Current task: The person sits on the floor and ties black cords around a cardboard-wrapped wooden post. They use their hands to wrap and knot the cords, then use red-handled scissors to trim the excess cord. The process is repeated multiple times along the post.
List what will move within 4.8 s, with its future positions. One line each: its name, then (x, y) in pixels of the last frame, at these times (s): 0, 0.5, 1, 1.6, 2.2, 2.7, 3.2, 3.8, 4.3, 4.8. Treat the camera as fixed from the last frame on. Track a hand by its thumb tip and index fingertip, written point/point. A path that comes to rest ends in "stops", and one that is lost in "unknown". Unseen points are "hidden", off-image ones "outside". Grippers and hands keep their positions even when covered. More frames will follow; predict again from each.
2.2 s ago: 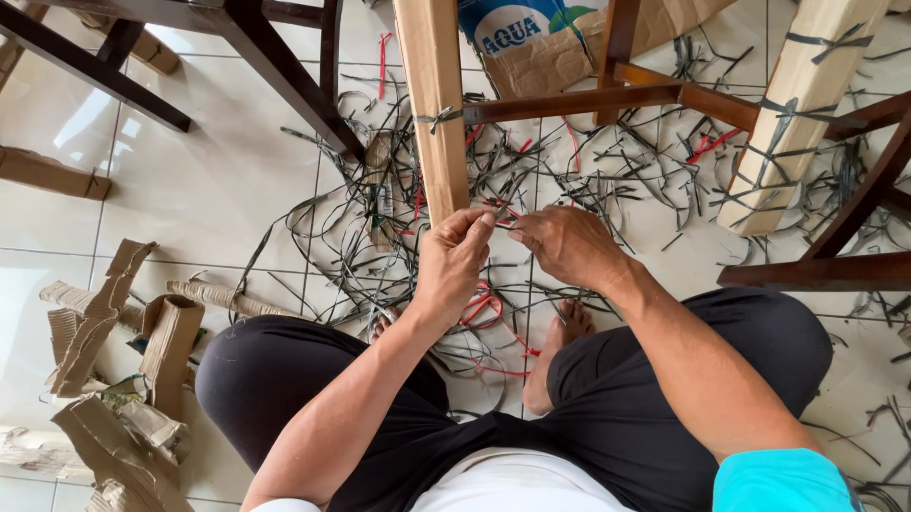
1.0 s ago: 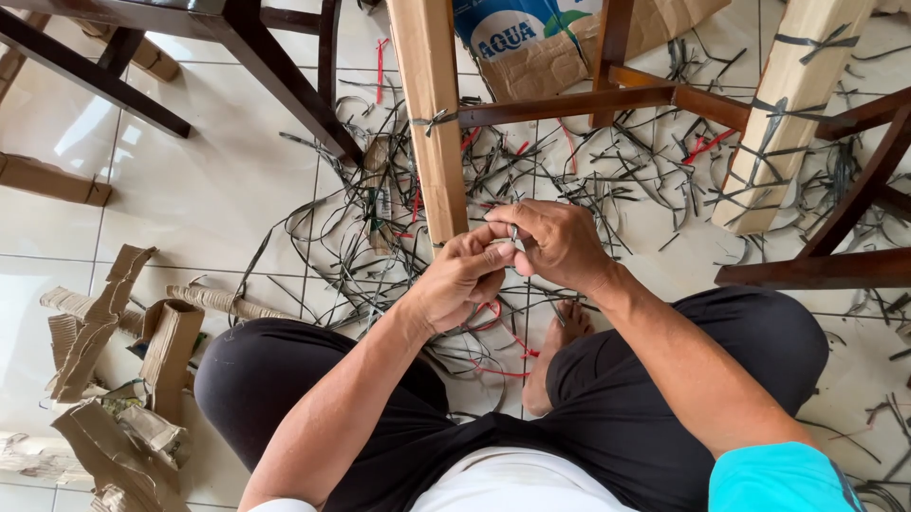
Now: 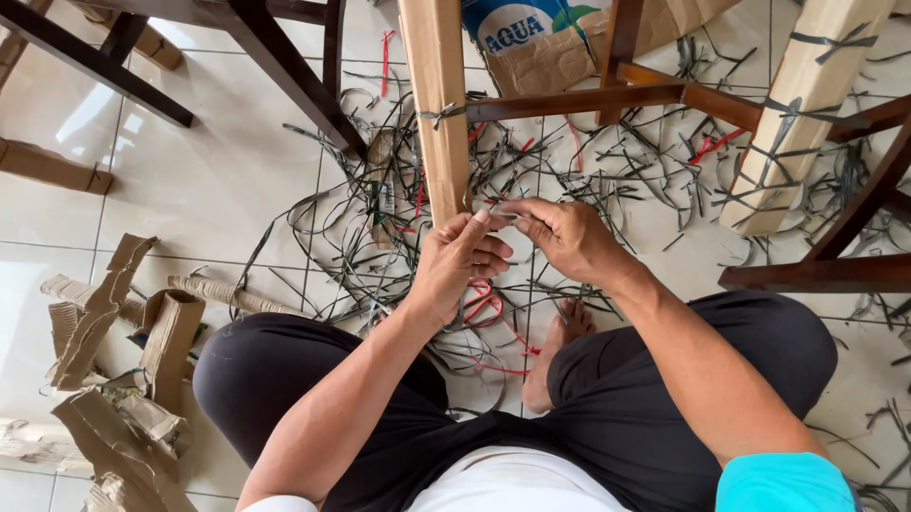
black cord: (501, 215) (516, 248) (530, 222) (538, 221) (498, 194) (473, 204) (500, 146) (476, 163) (482, 188) (480, 185)
left hand: (487, 210)/(505, 225) (488, 307)/(477, 309) (533, 275)/(521, 233) (510, 262)/(513, 287) (442, 217)/(449, 239) (452, 210)/(459, 229) (395, 182)/(416, 203) (429, 157)/(450, 176) (436, 167)/(462, 178) (420, 174)/(428, 183)
right hand: (527, 222)/(503, 214) (545, 182)/(535, 204) (553, 170)/(544, 162) (569, 144)/(563, 135) (558, 175)/(569, 184) (485, 204)/(480, 194) (600, 109)/(613, 124) (483, 172)/(466, 168) (478, 191)/(463, 203) (476, 176)/(482, 185)

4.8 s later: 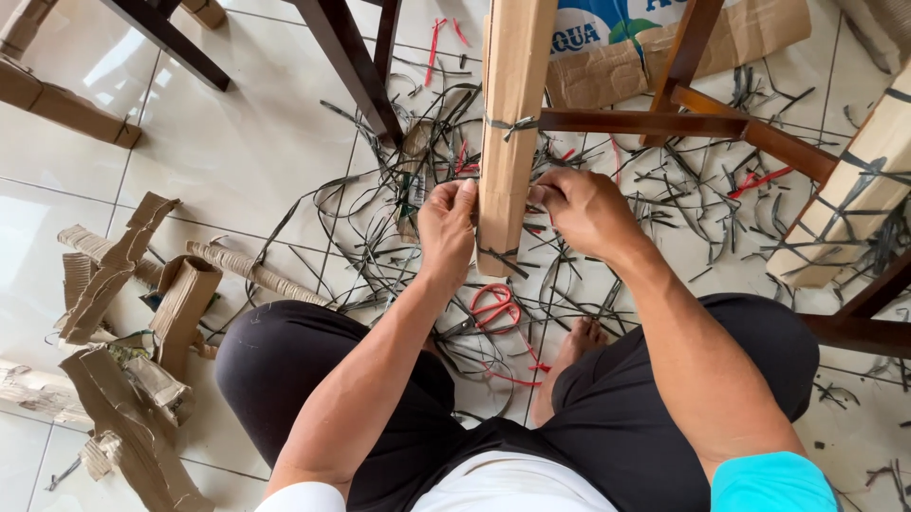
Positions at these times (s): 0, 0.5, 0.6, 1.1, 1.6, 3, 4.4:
black cord: (530, 199) (507, 211) (499, 204) (500, 209) (507, 207) (507, 206) (515, 198)
left hand: (469, 179)/(475, 188) (511, 208)/(522, 194) (517, 208)/(529, 196) (511, 232)/(522, 236) (517, 227)/(519, 233) (509, 215)/(508, 219) (493, 198)/(492, 215)
right hand: (529, 190)/(532, 200) (527, 239)/(525, 270) (505, 277)/(511, 288) (510, 213)/(511, 211) (539, 203)/(539, 226) (543, 176)/(543, 203) (575, 168)/(567, 191)

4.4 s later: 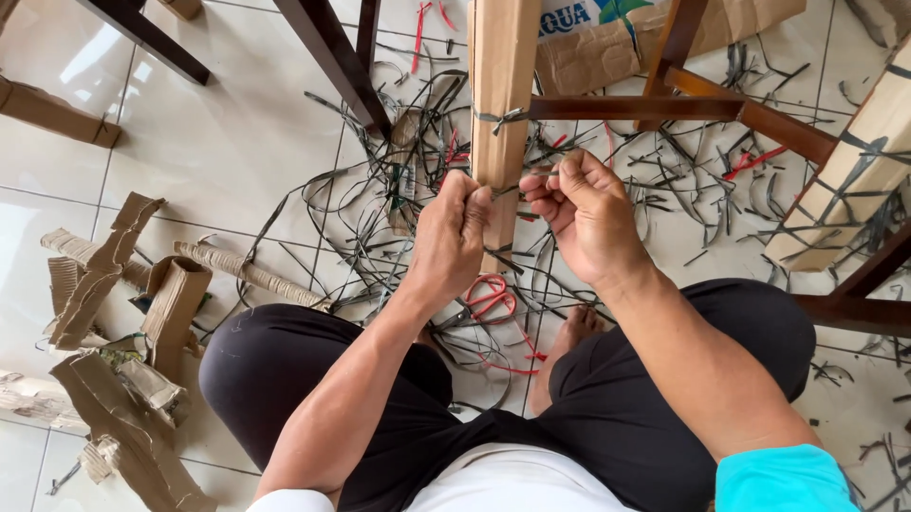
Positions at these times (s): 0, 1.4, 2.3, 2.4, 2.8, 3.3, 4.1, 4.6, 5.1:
red-handled scissors: (481, 302) (481, 302) (481, 302) (481, 302) (481, 302) (481, 302) (479, 303) (490, 318) (552, 331)
black cord: (504, 189) (482, 192) (483, 196) (485, 194) stops
left hand: (481, 190)/(481, 207) (474, 200)/(478, 196) (477, 208)/(463, 181) (476, 208)/(462, 179) (452, 208)/(461, 208) (448, 207)/(456, 208) (447, 224)/(452, 226) (445, 204)/(449, 214) (444, 214)/(449, 218)
right hand: (565, 156)/(557, 180) (507, 220)/(493, 192) (484, 225)/(490, 201) (486, 216)/(489, 201) (539, 170)/(533, 181) (557, 158)/(559, 170) (497, 313)/(480, 302) (508, 324)/(501, 307) (564, 355)/(560, 325)

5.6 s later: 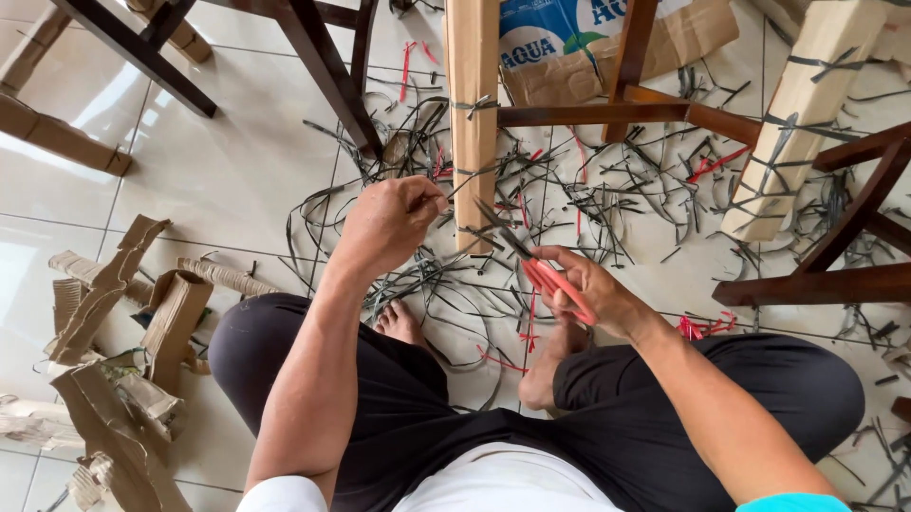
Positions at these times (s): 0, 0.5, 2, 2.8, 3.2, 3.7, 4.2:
red-handled scissors: (538, 267) (527, 254) (548, 268) (539, 283) (527, 290) (535, 282) (530, 288)
black cord: hidden hidden hidden (458, 261) (491, 263) (514, 275) (509, 278)
left hand: (438, 205)/(447, 208) (436, 209)/(446, 210) (435, 216)/(447, 223) (451, 226)/(456, 238) (483, 268)/(482, 269) (512, 272)/(514, 279) (517, 273)/(516, 284)
right hand: (558, 299)/(530, 258) (535, 279)/(517, 239) (534, 286)/(536, 248) (547, 255)/(517, 286) (516, 284)/(507, 287) (544, 260)/(516, 277) (537, 264)/(511, 297)

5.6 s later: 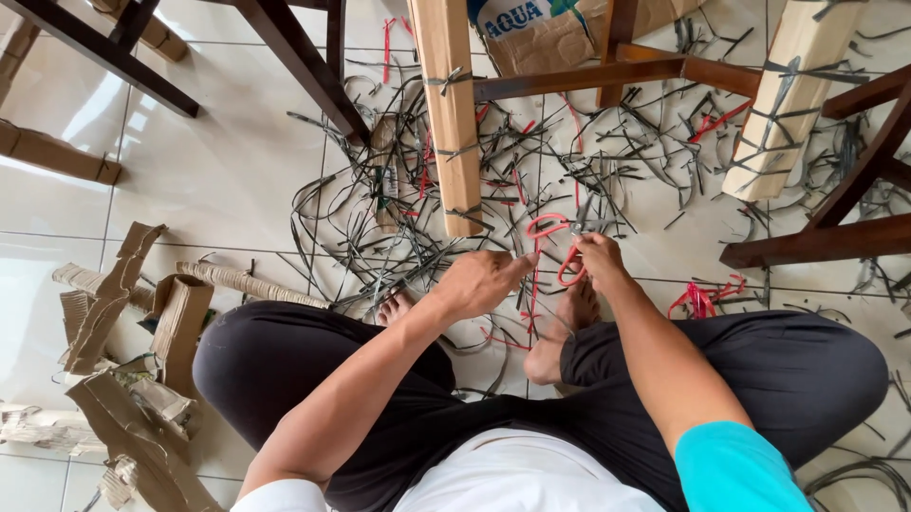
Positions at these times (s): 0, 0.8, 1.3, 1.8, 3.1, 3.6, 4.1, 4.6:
red-handled scissors: (567, 239) (551, 224) (534, 207) stops
black cord: (521, 265) (459, 99) outside (481, 15) outside outside (443, 21) (433, 16)
left hand: (534, 255)/(512, 291) (405, 25)/(508, 44) (404, 16)/(412, 4) (413, 2)/(433, 19) (437, 6)/(454, 3) (449, 52)/(424, 21) outside/(451, 24) (450, 10)/(454, 26)
right hand: (577, 236)/(575, 239) (487, 152)/(485, 86) outside (478, 12)/(468, 1) (442, 72)/(444, 99) outside (455, 18)/(456, 37) (449, 15)/(445, 16)

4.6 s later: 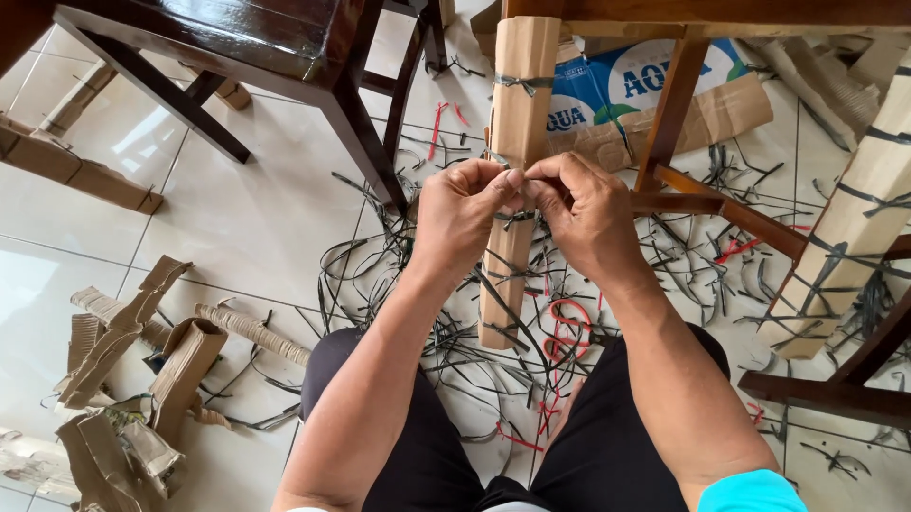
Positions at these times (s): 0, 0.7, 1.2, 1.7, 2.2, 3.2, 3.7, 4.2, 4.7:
left hand: (529, 169)/(528, 179) (535, 173)/(526, 161) (500, 170)/(501, 177) (487, 159)/(492, 172) (502, 186)/(511, 187) (488, 179)/(495, 165) (502, 189)/(495, 148) (500, 188)/(492, 150) (506, 196)/(495, 156)
right hand: (528, 175)/(523, 173) (536, 157)/(531, 164) (583, 135)/(577, 157) (584, 144)/(582, 157) (533, 177)/(532, 196) (520, 199)/(526, 170) (515, 169)/(521, 179) (530, 179)/(522, 172) (525, 178)/(520, 167)

